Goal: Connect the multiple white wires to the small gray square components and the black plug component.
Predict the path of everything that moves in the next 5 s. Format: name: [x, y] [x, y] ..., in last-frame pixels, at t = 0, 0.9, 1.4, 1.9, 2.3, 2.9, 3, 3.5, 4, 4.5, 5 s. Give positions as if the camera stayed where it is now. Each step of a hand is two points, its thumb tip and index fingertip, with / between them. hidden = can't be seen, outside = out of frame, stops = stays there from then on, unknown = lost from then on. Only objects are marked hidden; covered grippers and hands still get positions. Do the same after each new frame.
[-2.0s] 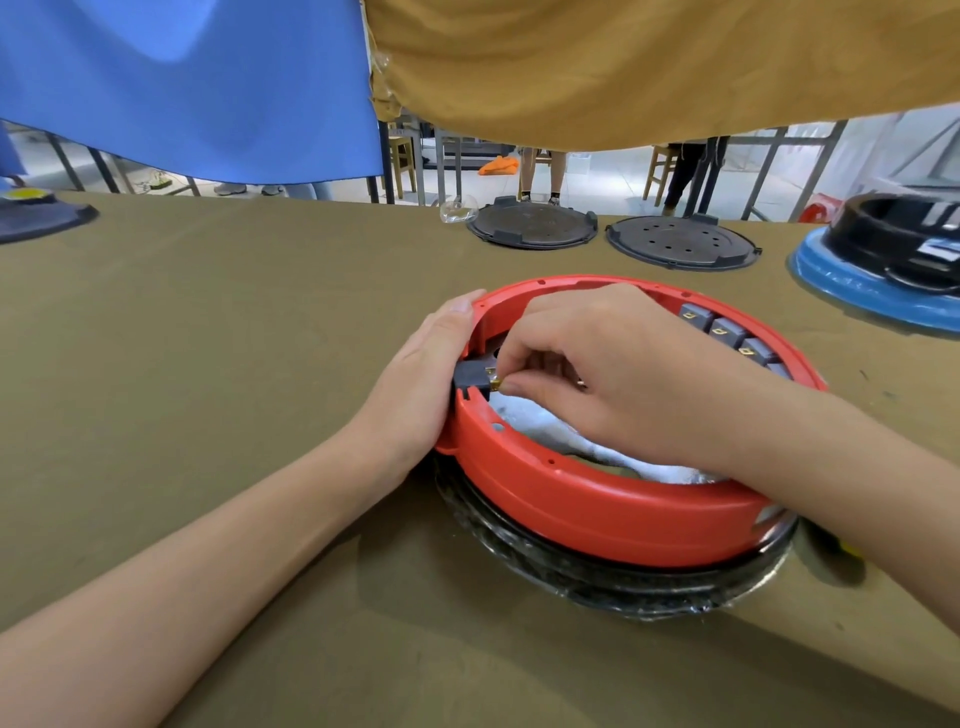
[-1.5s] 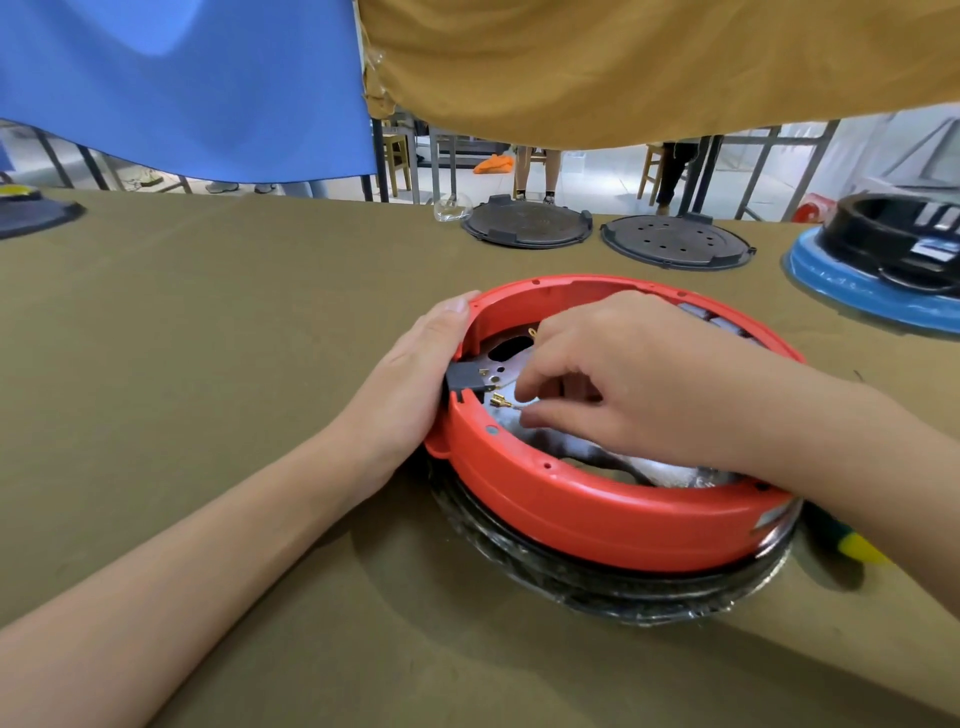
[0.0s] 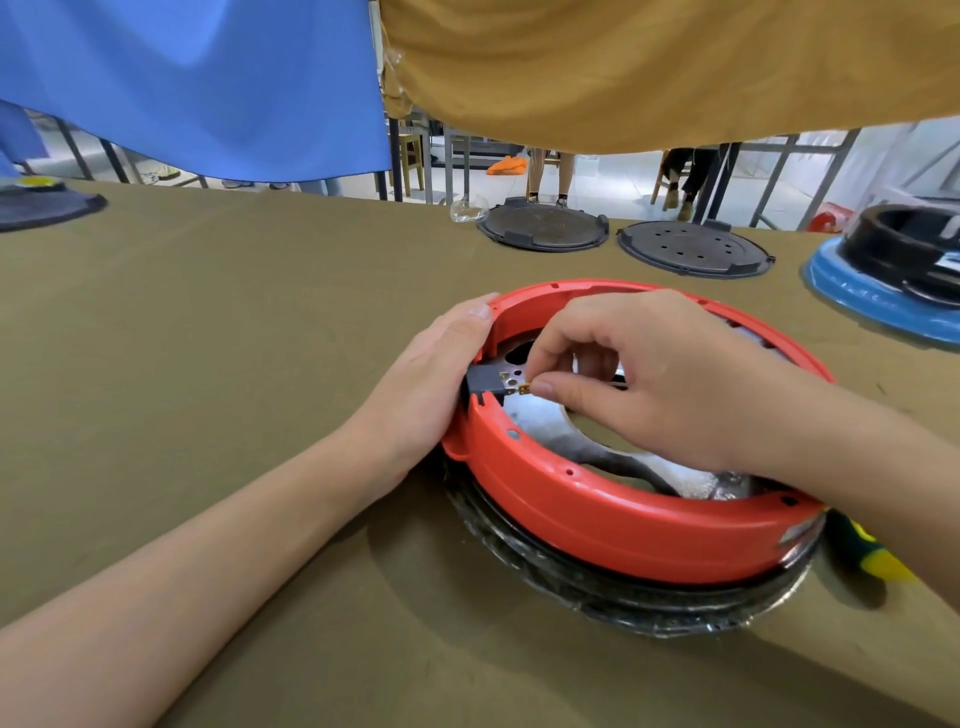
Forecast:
red round cooker housing: [642, 438] [642, 439] [646, 439] [648, 438] [644, 439] [642, 438] [642, 437] [604, 440] [624, 454] stops
long white wire with ring terminal: [525, 390] [521, 392] [515, 391] [509, 387] [515, 392] [618, 401] [618, 401] [593, 379] [603, 397] [511, 393] [505, 387]
left hand: [477, 307]/[515, 298] [477, 306]/[510, 296] [474, 305]/[504, 291] [469, 309]/[508, 297] [472, 306]/[510, 297] [482, 320]/[510, 300] [479, 324]/[506, 303] [469, 316]/[502, 301] [475, 317]/[510, 303] [479, 319]/[509, 305] [495, 341]/[523, 299]
right hand: [529, 388]/[525, 392] [529, 382]/[519, 386] [521, 381]/[520, 389] [508, 388]/[505, 395] [514, 396]/[515, 396] [555, 373]/[553, 376] [606, 357]/[609, 365] [621, 374]/[634, 393] [566, 349]/[543, 339] [511, 397]/[520, 404] [501, 383]/[505, 391]

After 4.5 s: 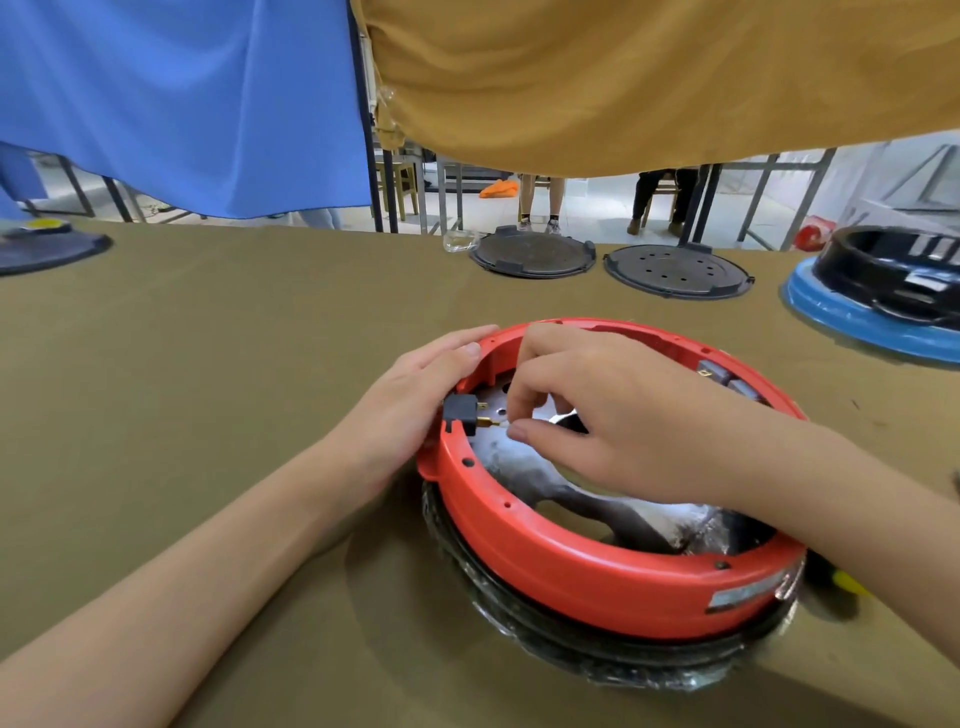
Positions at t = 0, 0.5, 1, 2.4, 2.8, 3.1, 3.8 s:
red round cooker housing: [612, 480] [612, 480] [560, 473] [572, 471] [578, 470] stops
long white wire with ring terminal: [501, 423] [495, 419] [597, 432] stops
short white wire with brass terminals: hidden hidden hidden [806, 455] [806, 455] [820, 462] [752, 367]
long forked white wire: hidden hidden [813, 413] [820, 370] [853, 411] stops
left hand: [471, 351]/[499, 337] [486, 372]/[512, 331] [467, 371]/[493, 341] [463, 372]/[490, 339] [466, 373]/[493, 339] stops
right hand: [501, 427]/[510, 433] [492, 414]/[496, 420] [734, 333]/[740, 347] [842, 372]/[821, 383] [751, 419]/[773, 417] [802, 447]/[802, 439] [744, 366]/[741, 382]

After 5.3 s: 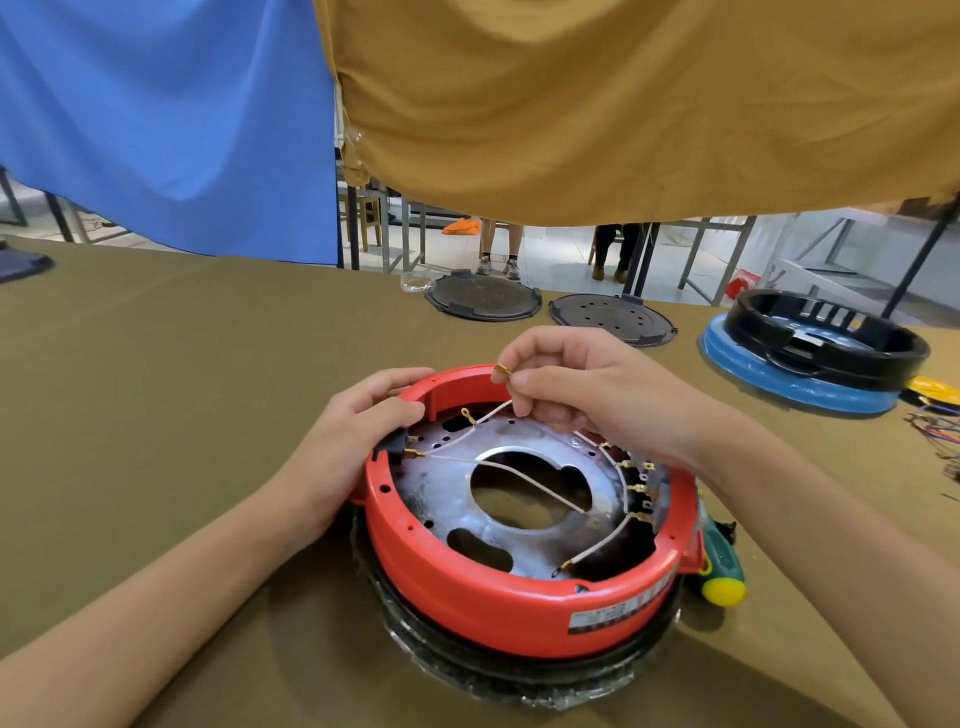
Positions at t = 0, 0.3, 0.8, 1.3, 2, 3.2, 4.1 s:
red round cooker housing: [528, 507] [530, 508] [532, 508] [540, 521] stops
short white wire with brass terminals: [510, 381] [531, 389] [527, 403] [427, 422] [424, 432] [425, 433] [415, 435]
left hand: [417, 409]/[439, 379] [416, 411]/[438, 381] [420, 407]/[442, 379] [406, 393]/[437, 381] stops
right hand: [518, 386]/[499, 387] [509, 370]/[499, 388] [507, 379]/[498, 409] [426, 407]/[432, 427] [427, 430]/[422, 439] [428, 429]/[427, 445] [410, 432]/[407, 446]

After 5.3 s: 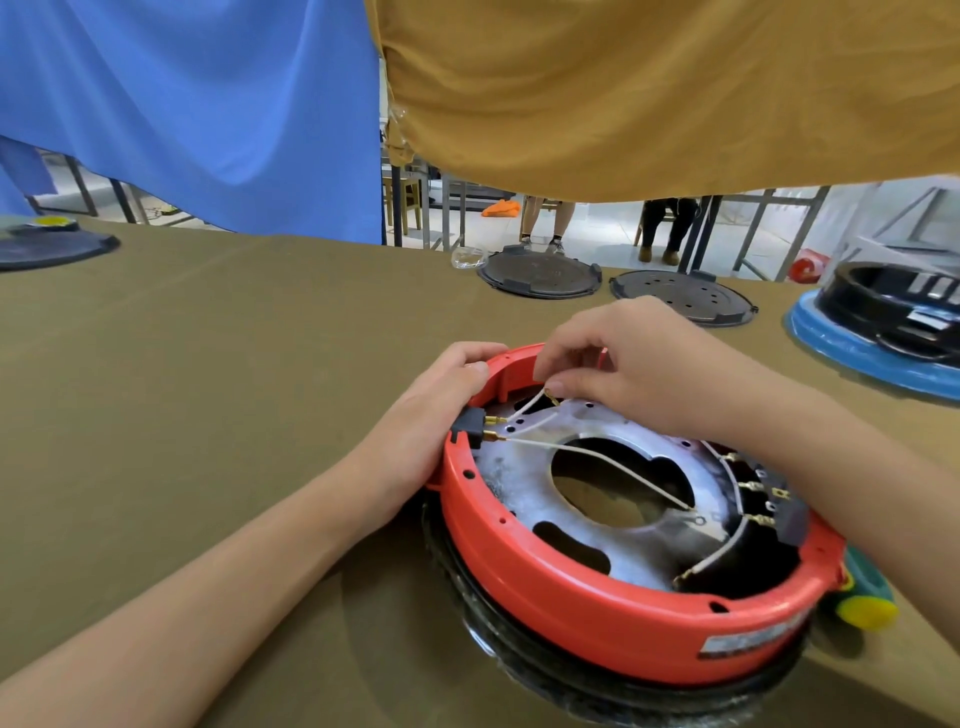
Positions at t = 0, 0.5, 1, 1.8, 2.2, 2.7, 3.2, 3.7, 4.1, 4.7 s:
red round cooker housing: [633, 510] [639, 510] [637, 517] [635, 514] [642, 519] [643, 518] [638, 513] [605, 499] [583, 500] [552, 489]
short white wire with brass terminals: [528, 405] [543, 416] [501, 423] [497, 422] [494, 422] [530, 413] [502, 424] [542, 396] stops
left hand: [482, 367]/[517, 358] [493, 369]/[521, 360] [492, 366]/[525, 351] [483, 365]/[516, 353] [488, 369]/[520, 355] [489, 371]/[521, 355] [488, 368]/[516, 352] [481, 361]/[513, 357] [468, 373]/[501, 358] [439, 376]/[476, 348]
right hand: [544, 383]/[535, 387] [571, 416]/[554, 401] [501, 415]/[505, 439] [490, 411]/[502, 441] [503, 422]/[528, 445] [507, 430]/[535, 428] [497, 423]/[508, 450] [666, 360]/[648, 322] [655, 385]/[623, 365] [695, 330]/[665, 326]

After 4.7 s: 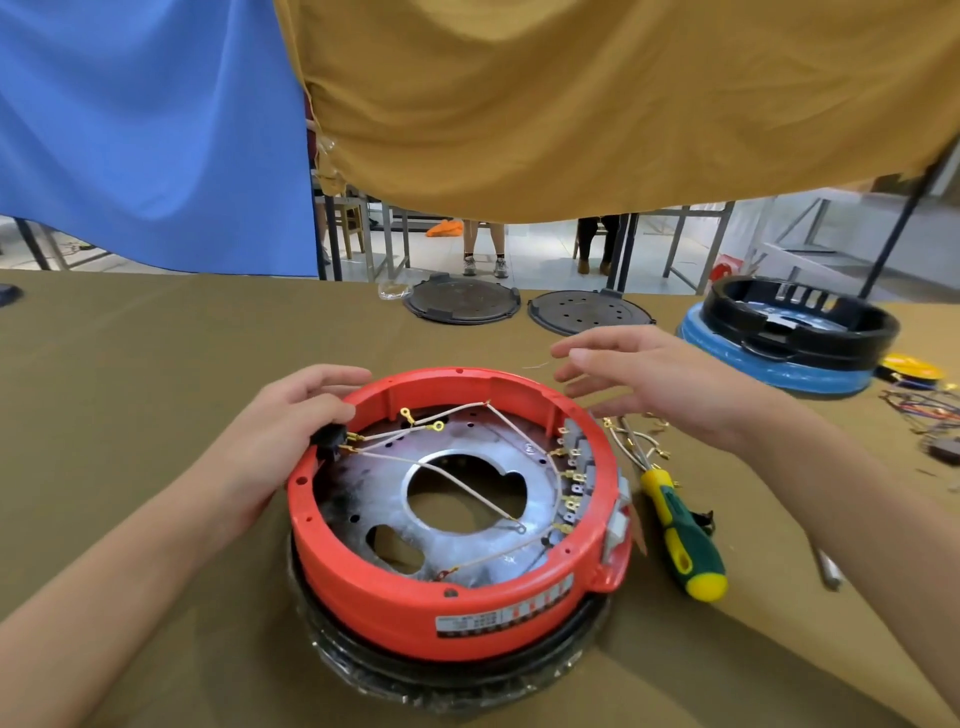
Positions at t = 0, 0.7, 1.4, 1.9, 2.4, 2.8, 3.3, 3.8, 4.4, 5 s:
red round cooker housing: [456, 507] [454, 496] [465, 492] [465, 492] [469, 492] [463, 510] [451, 532] stops
branched white wire with brass terminals: [636, 437] [636, 437] [665, 453] [642, 372] [550, 338] [505, 411] [473, 415] [482, 412] [495, 424] [495, 422]
green and yellow screwdriver: [682, 534] [682, 534] [669, 522] [658, 525] stops
left hand: [346, 413]/[378, 385] [341, 412]/[370, 384] [349, 415]/[379, 390] [349, 415]/[381, 390] [353, 398]/[381, 382] [342, 420]/[386, 387] [502, 409]/[494, 399] [492, 409]/[492, 413] [504, 403]/[499, 397] [512, 388]/[517, 395]
right hand: [566, 356]/[546, 353] [669, 432]/[660, 411] [654, 424]/[666, 437] [638, 355]/[637, 358] [566, 349]/[561, 326] [519, 394]/[512, 368] [503, 411]/[502, 372] [505, 386]/[492, 377] [529, 369]/[513, 359] [535, 357]/[519, 361]

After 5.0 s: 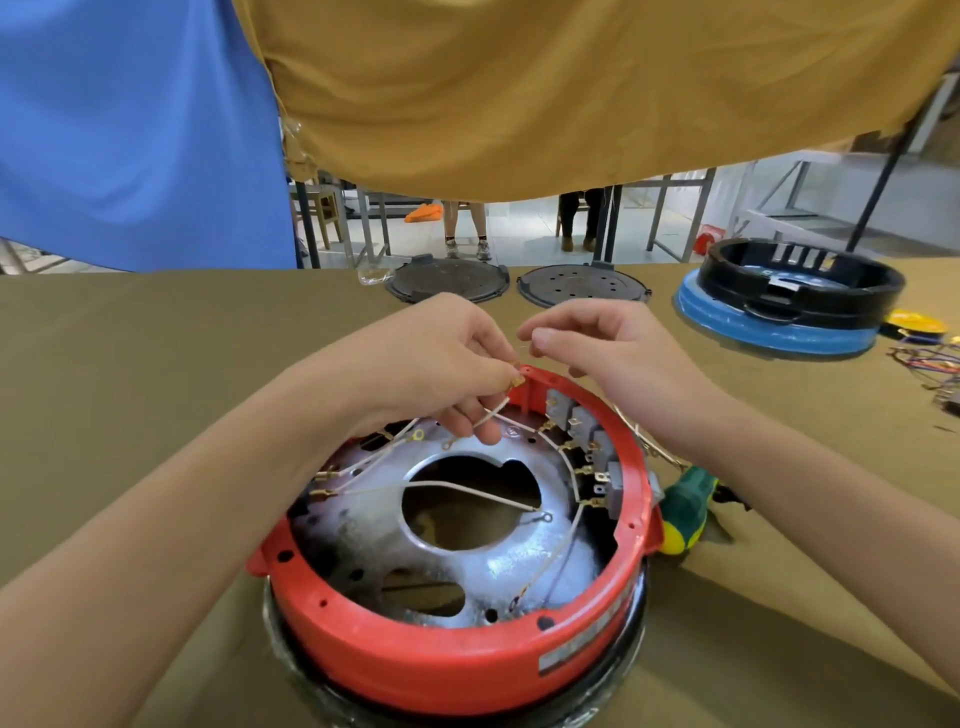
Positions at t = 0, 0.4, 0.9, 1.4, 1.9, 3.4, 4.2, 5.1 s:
branched white wire with brass terminals: [498, 407] [508, 405] [526, 419] [546, 442] [549, 448] [529, 462] [562, 448] [569, 443]
left hand: [511, 369]/[517, 375] [521, 387]/[524, 390] [538, 433]/[523, 408] [547, 437]/[531, 438] [545, 440]/[531, 443] [539, 417]/[534, 429] [573, 446]/[561, 445] [566, 434]/[561, 450]
right hand: [535, 332]/[517, 338] [530, 373]/[520, 362] [535, 362]/[515, 350] [539, 363]/[516, 357] [536, 362]/[513, 359] [534, 363]/[512, 363] stops

